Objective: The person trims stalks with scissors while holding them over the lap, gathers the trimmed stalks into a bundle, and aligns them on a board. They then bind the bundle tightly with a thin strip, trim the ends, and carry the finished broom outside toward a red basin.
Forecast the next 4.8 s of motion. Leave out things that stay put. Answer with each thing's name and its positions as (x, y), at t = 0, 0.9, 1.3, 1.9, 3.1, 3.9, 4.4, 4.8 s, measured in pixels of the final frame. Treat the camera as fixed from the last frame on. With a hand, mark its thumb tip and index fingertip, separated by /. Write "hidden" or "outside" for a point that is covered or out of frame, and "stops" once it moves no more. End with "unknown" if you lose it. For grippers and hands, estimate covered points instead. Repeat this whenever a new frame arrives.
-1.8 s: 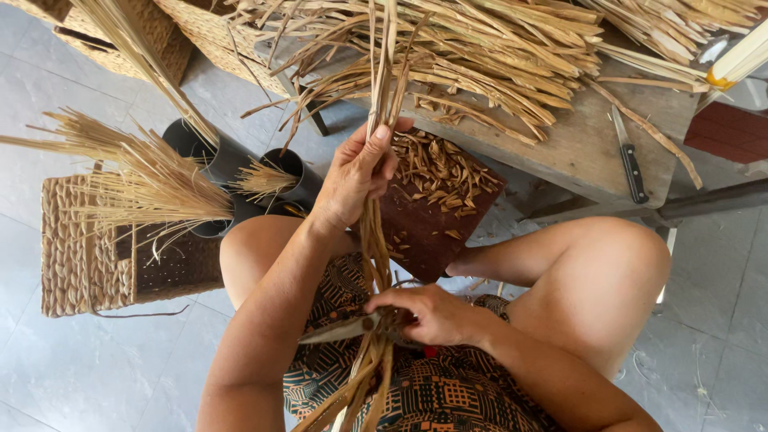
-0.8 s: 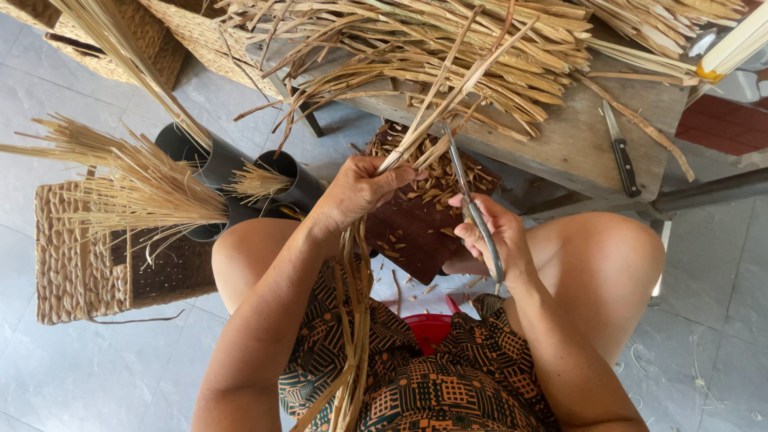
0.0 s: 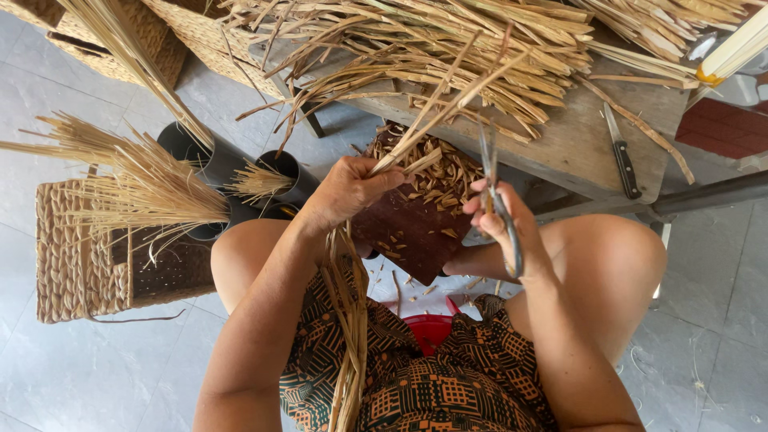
metal scissors with brass handles: (494, 194) (504, 187) (429, 221) (495, 200) (406, 256) (404, 234) (507, 222) (428, 172)
small bunch of trimmed dried stalks: (342, 228) (321, 233) (328, 208) (329, 200) (317, 196) stops
pile of stalk offcuts: (434, 170) (434, 170) (434, 170) (429, 152) (504, 181) (504, 181) hidden hidden
left hand: (399, 178)/(407, 180) (381, 188)/(380, 185) (333, 112)/(340, 121) (313, 103)/(337, 106) (278, 88)/(288, 101) (281, 86)/(291, 106) (270, 92)/(295, 96) (281, 93)/(303, 95)
right hand: (485, 216)/(473, 188) (490, 209)/(488, 191) (428, 245)/(440, 221) (491, 202)/(501, 192) (421, 270)/(422, 244) (421, 248)/(420, 224) (504, 209)/(517, 202) (435, 169)/(445, 156)

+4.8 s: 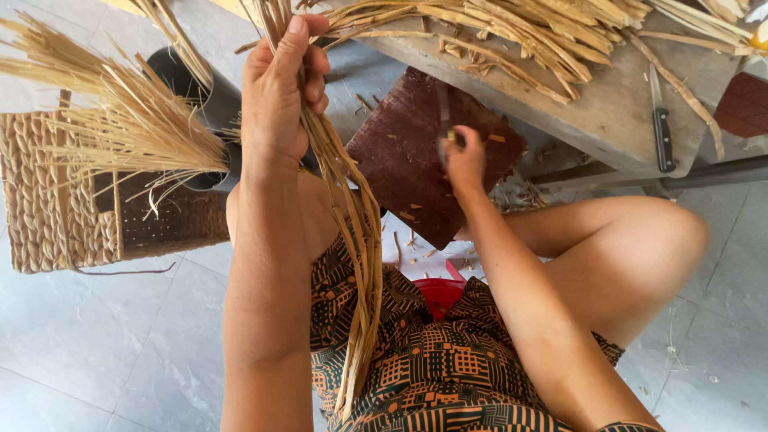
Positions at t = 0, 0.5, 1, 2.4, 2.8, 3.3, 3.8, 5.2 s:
metal scissors with brass handles: (446, 130) (427, 236) (500, 192) (602, 93) (622, 104) stops
small bunch of trimmed dried stalks: (326, 144) (333, 146) (330, 145) (346, 119) (386, 128) (595, 71) (352, 47) (383, 82)
left hand: (294, 21)/(319, 26) (306, 23)/(325, 34) (296, 18)/(319, 27) (313, 8)/(342, 15) (364, 11)/(388, 28) (531, 237)/(539, 189) (393, 57)/(411, 55) (445, 140)/(442, 119)
right hand: (446, 128)/(457, 113) (449, 251)/(442, 226) (501, 207)/(505, 196) (584, 103)/(607, 77) (378, 210)/(374, 171) (564, 76)/(545, 79) (569, 307)/(591, 287) (405, 170)/(405, 153)

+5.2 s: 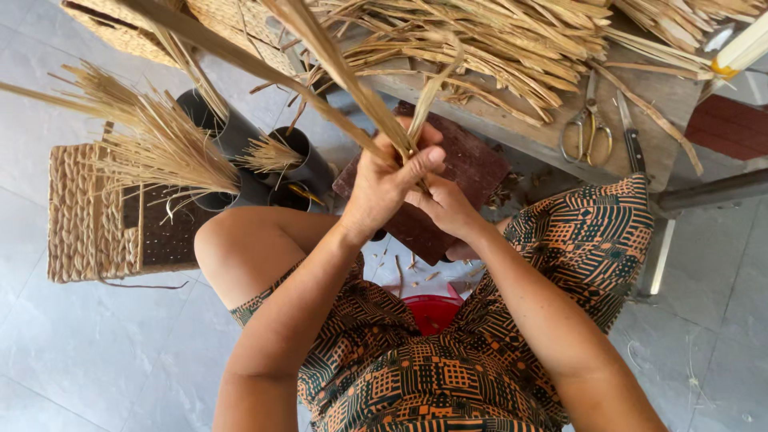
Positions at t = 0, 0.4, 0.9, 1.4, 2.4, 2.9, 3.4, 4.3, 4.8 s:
small bunch of trimmed dried stalks: (378, 114) (361, 141) (383, 158) (387, 161) (384, 174) (392, 174) (391, 179) (390, 191) (399, 192)
bundle of long thin sticks: (156, 142) (156, 142) (156, 142) (156, 142) (156, 142) (156, 142) (156, 142) (120, 98) (95, 110)
dark grey pipe cluster holder: (250, 158) (250, 158) (250, 158) (250, 158) (250, 158) (250, 158) (250, 158) (250, 158) (221, 123)
left hand: (431, 160)/(429, 143) (402, 132)/(402, 135) (346, 130)/(349, 137) (360, 175)/(331, 150) (285, 219)/(277, 206) (250, 298)/(246, 298) (242, 197)/(249, 205) (207, 127)/(211, 134) (170, 117)/(169, 144)
right hand: (403, 194)/(403, 178) (408, 187)/(414, 182) (484, 207)/(492, 202) (474, 208)/(485, 189) (476, 223)/(488, 199) (483, 202)/(494, 185) (483, 208)/(499, 175) (489, 209)/(505, 181) (485, 219)/(505, 189)

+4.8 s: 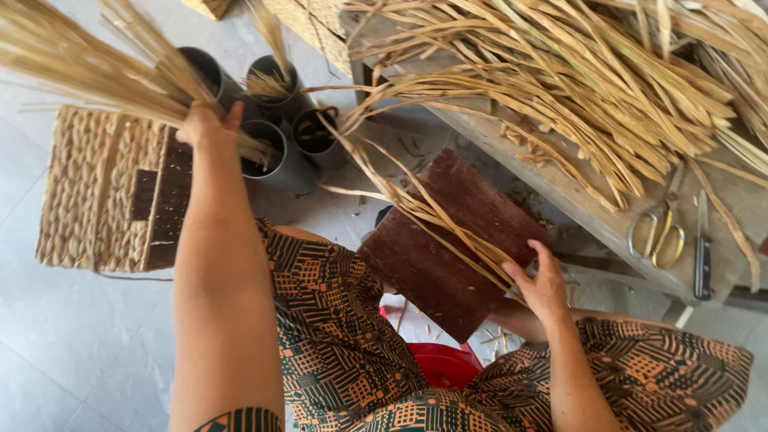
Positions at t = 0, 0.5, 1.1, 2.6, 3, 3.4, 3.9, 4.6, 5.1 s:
small bunch of trimmed dried stalks: (420, 210) (429, 218) (434, 223) (462, 246) (462, 246) (462, 246) (462, 246) hidden hidden
bundle of long thin sticks: (120, 82) (165, 96) stops
dark grey pipe cluster holder: (258, 118) (271, 127) stops
handful of dried stalks: hidden (489, 103) (499, 102) (461, 143) (473, 157) (442, 143) (413, 192) (406, 198) hidden
left hand: (196, 84)/(189, 110) (234, 131)/(234, 146) (458, 238)/(468, 219) (467, 160)/(484, 118) (545, 210)/(548, 166) (447, 124)/(450, 115) (358, 117)/(357, 129) (450, 253)/(459, 213) (465, 250)/(473, 221)
right hand: (503, 262)/(531, 236) (498, 257)/(524, 229) (538, 146)/(566, 120) (472, 201)/(470, 180) (477, 190)/(492, 164) (492, 201)/(503, 189) (489, 269)/(510, 243) (474, 279)/(494, 254) (554, 108)/(624, 53)

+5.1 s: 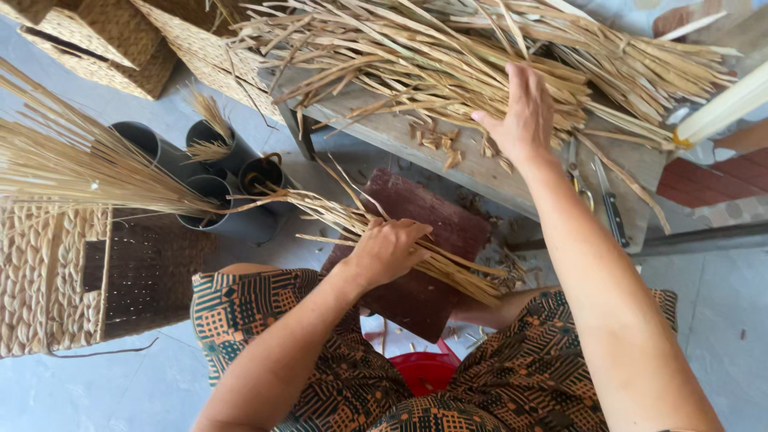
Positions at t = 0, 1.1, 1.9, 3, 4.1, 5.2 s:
handful of dried stalks: (444, 74) (586, 17) (398, 141) (379, 222) hidden hidden
handful of dried stalks: hidden hidden hidden hidden (448, 83) (366, 115)
left hand: (426, 257)/(427, 228) (425, 225)/(426, 204) (446, 214)/(443, 182) (377, 199)/(363, 153) (419, 277)/(429, 240) (398, 186)/(409, 142)
right hand: (472, 117)/(513, 62) (562, 17)/(561, 14) (436, 205)/(438, 195) (442, 287)/(446, 241) (480, 107)/(537, 40) (428, 176)/(440, 159)

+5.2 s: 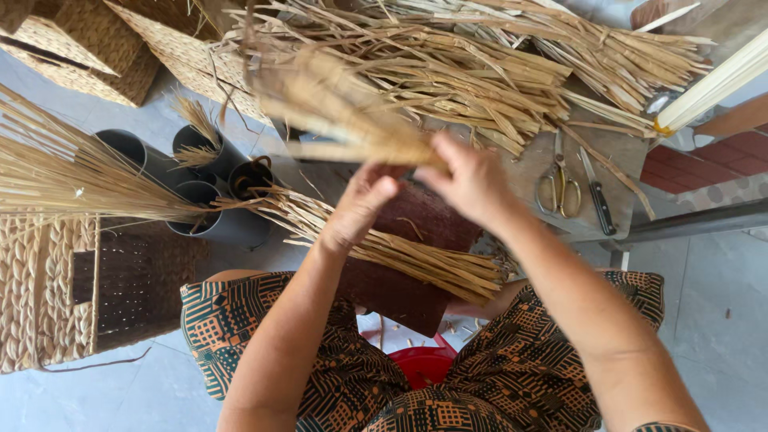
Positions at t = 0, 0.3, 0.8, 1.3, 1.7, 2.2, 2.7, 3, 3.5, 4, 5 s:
handful of dried stalks: (354, 114) (334, 160) (350, 160) (337, 163) (363, 218) (360, 221) hidden hidden hidden hidden hidden
left hand: (389, 184)/(398, 140) (367, 150)/(360, 111) (445, 185)/(432, 131) (255, 117)/(273, 123) (255, 147)/(185, 145) outside outside (423, 275)/(439, 215) (418, 286)/(429, 241) (421, 283)/(434, 247) (414, 275)/(428, 240)
right hand: (418, 173)/(429, 156) (401, 213)/(411, 193) (399, 225)/(404, 203) (460, 230)/(469, 209) (441, 266)/(455, 237) (437, 259)/(450, 230) (422, 269)/(436, 228) (429, 282)/(437, 233) (446, 111)/(473, 50) (438, 98)/(459, 56) (459, 65)/(472, 52)

